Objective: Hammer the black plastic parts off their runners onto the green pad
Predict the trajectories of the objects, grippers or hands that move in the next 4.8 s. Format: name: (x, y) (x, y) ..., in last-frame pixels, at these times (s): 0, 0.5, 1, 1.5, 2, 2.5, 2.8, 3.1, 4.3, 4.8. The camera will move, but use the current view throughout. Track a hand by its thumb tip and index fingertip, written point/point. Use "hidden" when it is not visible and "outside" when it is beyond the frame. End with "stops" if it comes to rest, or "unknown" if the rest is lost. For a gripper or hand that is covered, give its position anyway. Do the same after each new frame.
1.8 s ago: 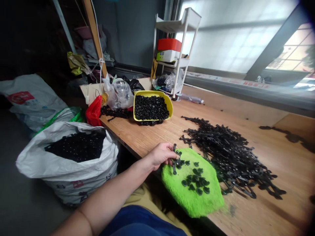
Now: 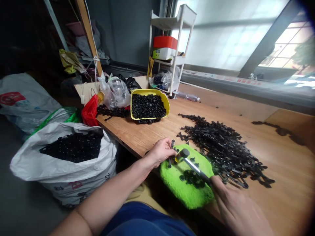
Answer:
small hammer with yellow tip: (198, 171) (216, 174) (210, 170) (216, 162) (222, 165) (216, 172) (220, 164) (214, 162) hidden hidden
black plastic runner with parts: (172, 154) (172, 157) (174, 158) (173, 158) (177, 158) (175, 161) (176, 161) (176, 161) (190, 146) (189, 146)
left hand: (178, 155)/(173, 149) (178, 152)/(176, 152) (180, 154)/(176, 154) (181, 153)/(174, 152) (181, 155)/(180, 154) (182, 157)/(182, 158) (182, 157)/(182, 158) (181, 157)/(181, 158) (194, 149)/(191, 145) (192, 149)/(190, 146)
right hand: (218, 191)/(214, 187) (234, 204)/(229, 185) (228, 196)/(222, 181) (223, 180)/(220, 180) (235, 188)/(228, 179) (233, 195)/(227, 183) (234, 189)/(228, 180) (229, 181)/(227, 185) unknown

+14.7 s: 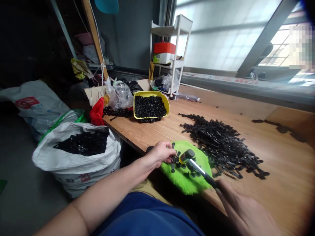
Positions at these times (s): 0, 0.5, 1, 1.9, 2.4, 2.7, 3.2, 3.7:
small hammer with yellow tip: (203, 173) (203, 175) (218, 174) (207, 168) (204, 166) (204, 167) (211, 172) (219, 177)
black plastic runner with parts: (175, 158) (174, 157) (173, 157) (175, 157) (175, 156) (174, 157) (174, 166) (174, 169)
left hand: (177, 154)/(172, 152) (176, 154)/(172, 152) (179, 153)/(176, 154) (180, 155)/(178, 153) (180, 155)/(178, 153) (180, 155)/(179, 155) (181, 163)/(181, 163) (180, 163)/(179, 166)
right hand: (220, 193)/(214, 185) (220, 195)/(214, 185) (230, 198)/(224, 184) (221, 184)/(215, 180) (217, 183)/(212, 175) (219, 183)/(213, 175) unknown

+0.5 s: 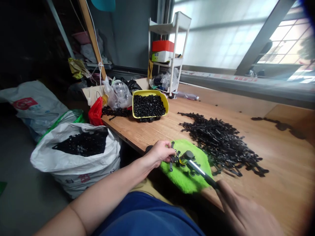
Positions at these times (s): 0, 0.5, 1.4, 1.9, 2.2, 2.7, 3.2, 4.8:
small hammer with yellow tip: (203, 174) (217, 173) (206, 167) (204, 165) (203, 166) (211, 171) (219, 175) (238, 173)
black plastic runner with parts: (173, 157) (173, 156) (175, 157) (175, 155) (174, 156) (173, 165) (174, 168) (186, 138)
left hand: (176, 154)/(172, 151) (178, 153)/(175, 153) (180, 154)/(178, 153) (180, 154)/(178, 152) (180, 155)/(178, 154) (181, 162)/(181, 162) (179, 163)/(179, 166) (189, 141)/(187, 138)
right hand: (220, 194)/(214, 184) (230, 197)/(224, 183) (220, 183)/(215, 179) (217, 182)/(212, 174) (219, 181)/(212, 174) unknown

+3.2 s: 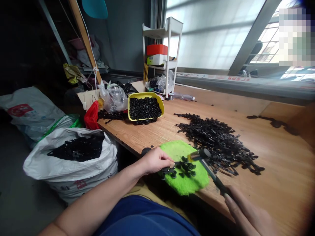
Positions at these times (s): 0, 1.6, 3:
small hammer with yellow tip: (213, 175) (231, 171) (210, 165)
black plastic runner with parts: (168, 170) (180, 139) (185, 144)
left hand: (173, 164)/(174, 167) (183, 141)/(181, 139) (189, 148)/(184, 141)
right hand: (229, 199)/(222, 187) (239, 188)/(231, 189) (228, 184)/(222, 179)

